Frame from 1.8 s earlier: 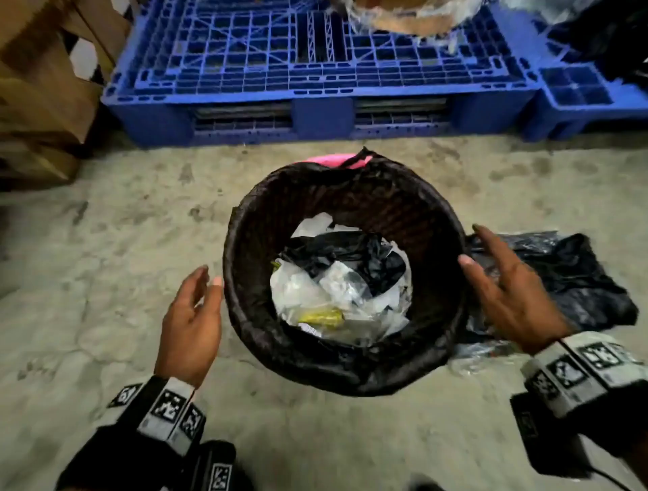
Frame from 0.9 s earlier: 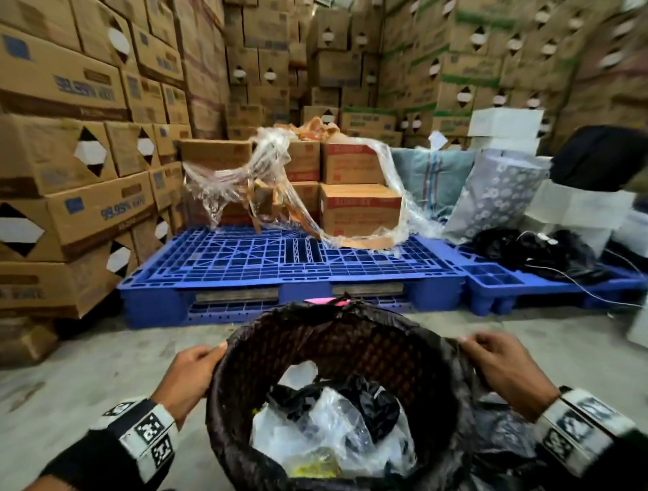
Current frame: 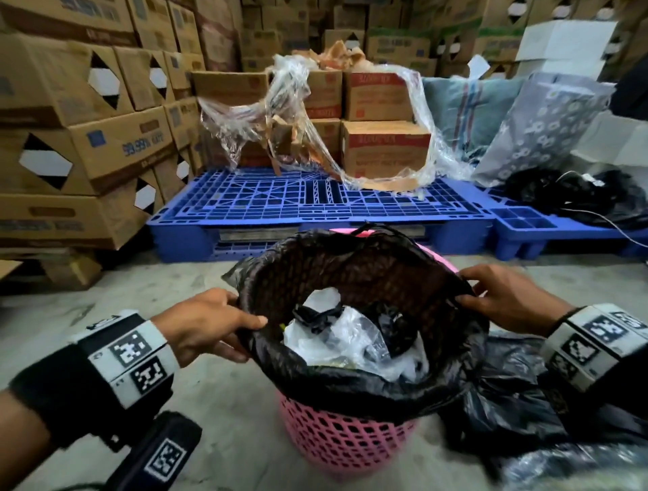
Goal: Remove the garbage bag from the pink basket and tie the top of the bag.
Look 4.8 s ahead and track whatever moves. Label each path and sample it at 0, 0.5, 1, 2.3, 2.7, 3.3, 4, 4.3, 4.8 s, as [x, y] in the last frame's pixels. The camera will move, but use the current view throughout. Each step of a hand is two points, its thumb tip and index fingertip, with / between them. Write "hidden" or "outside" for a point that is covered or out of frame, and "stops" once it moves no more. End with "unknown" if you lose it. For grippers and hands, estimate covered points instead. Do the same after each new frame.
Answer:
filled black garbage bag: [356, 326] [329, 318] [371, 314] [365, 310] [366, 318] [370, 295] [371, 296] [374, 303] [371, 321]
pink plastic basket: [352, 375] [337, 357] [372, 365] [395, 284] stops
left hand: [264, 323]/[258, 313] [252, 291]/[239, 312] [262, 271]/[273, 272] [338, 226]/[343, 214] [343, 244]/[336, 266] [304, 182]/[302, 172] [365, 220]/[394, 190] [366, 232]/[361, 231] [321, 250]/[308, 237]
right hand: [456, 298]/[447, 292] [428, 289]/[425, 288] [476, 356]/[483, 364] [346, 239]/[332, 230] [356, 241]/[345, 237] [396, 197]/[381, 187] [378, 221]/[370, 221] [400, 238]/[392, 233] [427, 237]/[445, 222]

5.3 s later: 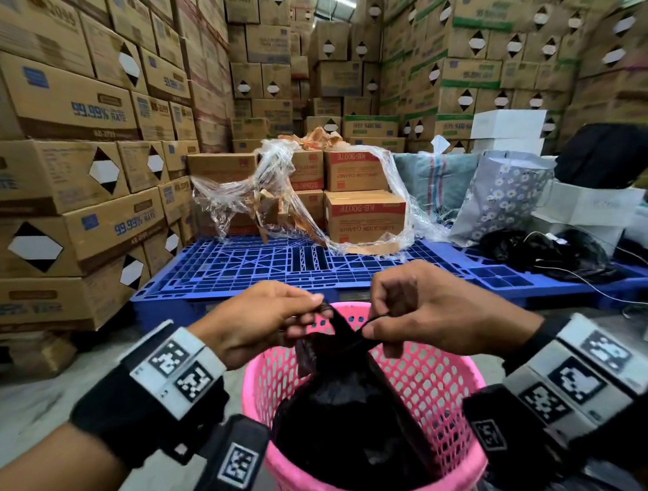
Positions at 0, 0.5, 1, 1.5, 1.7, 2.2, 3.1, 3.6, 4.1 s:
filled black garbage bag: [352, 413] [359, 401] [355, 408] [355, 416] [352, 407] [357, 417] [358, 420] [360, 427] [356, 425]
left hand: [327, 300]/[330, 320] [374, 325]/[358, 338] [345, 346]/[316, 360] [351, 351]/[353, 352] [337, 333]/[338, 350] [342, 341]/[345, 345] [285, 366]/[271, 372] [359, 343]/[378, 354] [349, 371]/[335, 391]
right hand: [363, 328]/[381, 319] [361, 305]/[362, 292] [361, 350]/[355, 351] [359, 345]/[356, 351] [359, 321]/[378, 327] [382, 343]/[382, 343] [477, 342]/[478, 344] [358, 318]/[353, 316] [364, 376]/[356, 377]

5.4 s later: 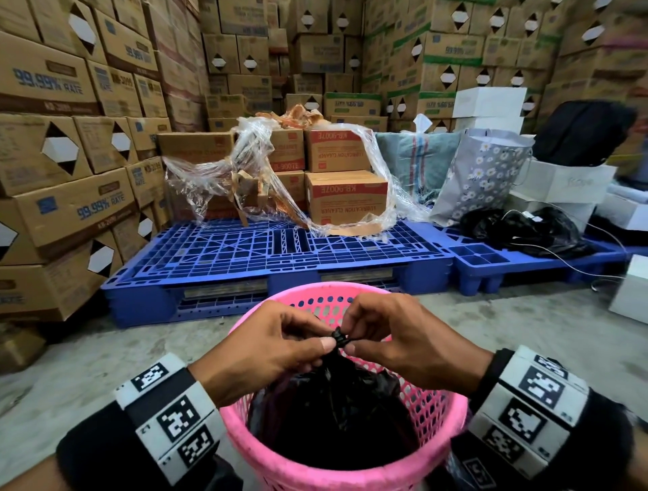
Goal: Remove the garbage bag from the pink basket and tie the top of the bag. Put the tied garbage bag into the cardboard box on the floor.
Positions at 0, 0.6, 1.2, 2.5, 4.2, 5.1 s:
left hand: [335, 344]/[340, 341] [341, 360]/[346, 348] [333, 351]/[327, 341] [318, 333]/[323, 342] unknown
right hand: [345, 348]/[343, 337] [354, 330]/[349, 329] [351, 334]/[347, 333] [368, 334]/[359, 297] unknown

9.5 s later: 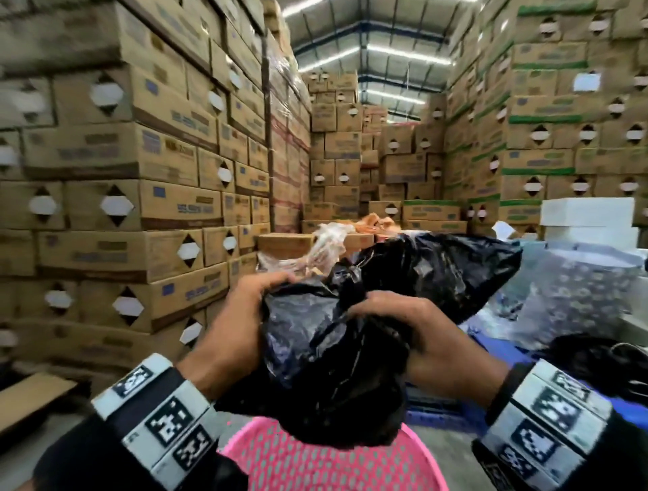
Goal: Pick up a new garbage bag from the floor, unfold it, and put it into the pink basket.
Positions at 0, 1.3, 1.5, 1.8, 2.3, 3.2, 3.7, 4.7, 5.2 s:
pink plastic basket: [334, 461] [334, 461] [334, 461] [334, 461] [334, 461] [334, 461] [334, 461] [334, 461] outside
empty black garbage bag: [354, 334] [310, 484] outside outside outside outside outside outside outside
left hand: [302, 303]/[309, 325] [292, 447]/[307, 432] [304, 480]/[311, 440] [309, 483]/[301, 469] outside outside [239, 480]/[236, 474] [197, 483]/[191, 490] [232, 466]/[230, 430]
right hand: [359, 339]/[345, 318] [359, 439]/[348, 411] [353, 439]/[358, 442] [357, 453]/[357, 449] outside outside [429, 470]/[437, 475] outside outside

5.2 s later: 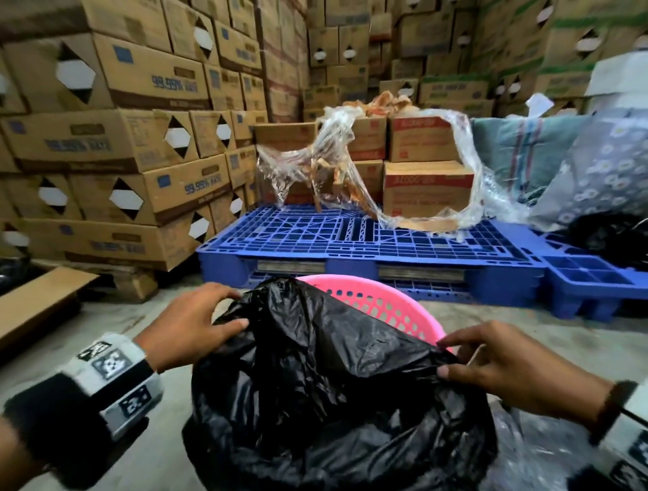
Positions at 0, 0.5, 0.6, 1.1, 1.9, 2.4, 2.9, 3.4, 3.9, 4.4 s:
pink plastic basket: [339, 390] [343, 411] [346, 398] [364, 420] [368, 433] stops
empty black garbage bag: [339, 390] [334, 390] [321, 385] [310, 379] [321, 348] [359, 348] [363, 358] [365, 359] [399, 440] [402, 401]
left hand: [252, 324]/[246, 296] [224, 428]/[238, 425] [208, 388]/[250, 371] [323, 473]/[315, 459] [309, 434]/[299, 417] [282, 447]/[272, 441] outside/[270, 481] [309, 454]/[308, 393] outside/[315, 425] [297, 405]/[282, 433]
right hand: [435, 372]/[431, 350] [450, 400]/[440, 375] [453, 440]/[430, 398] [465, 397]/[442, 363] [426, 342]/[415, 342] [443, 431]/[460, 415] [479, 441]/[470, 439] [467, 420]/[462, 372] outside/[448, 481] [379, 483]/[298, 413]

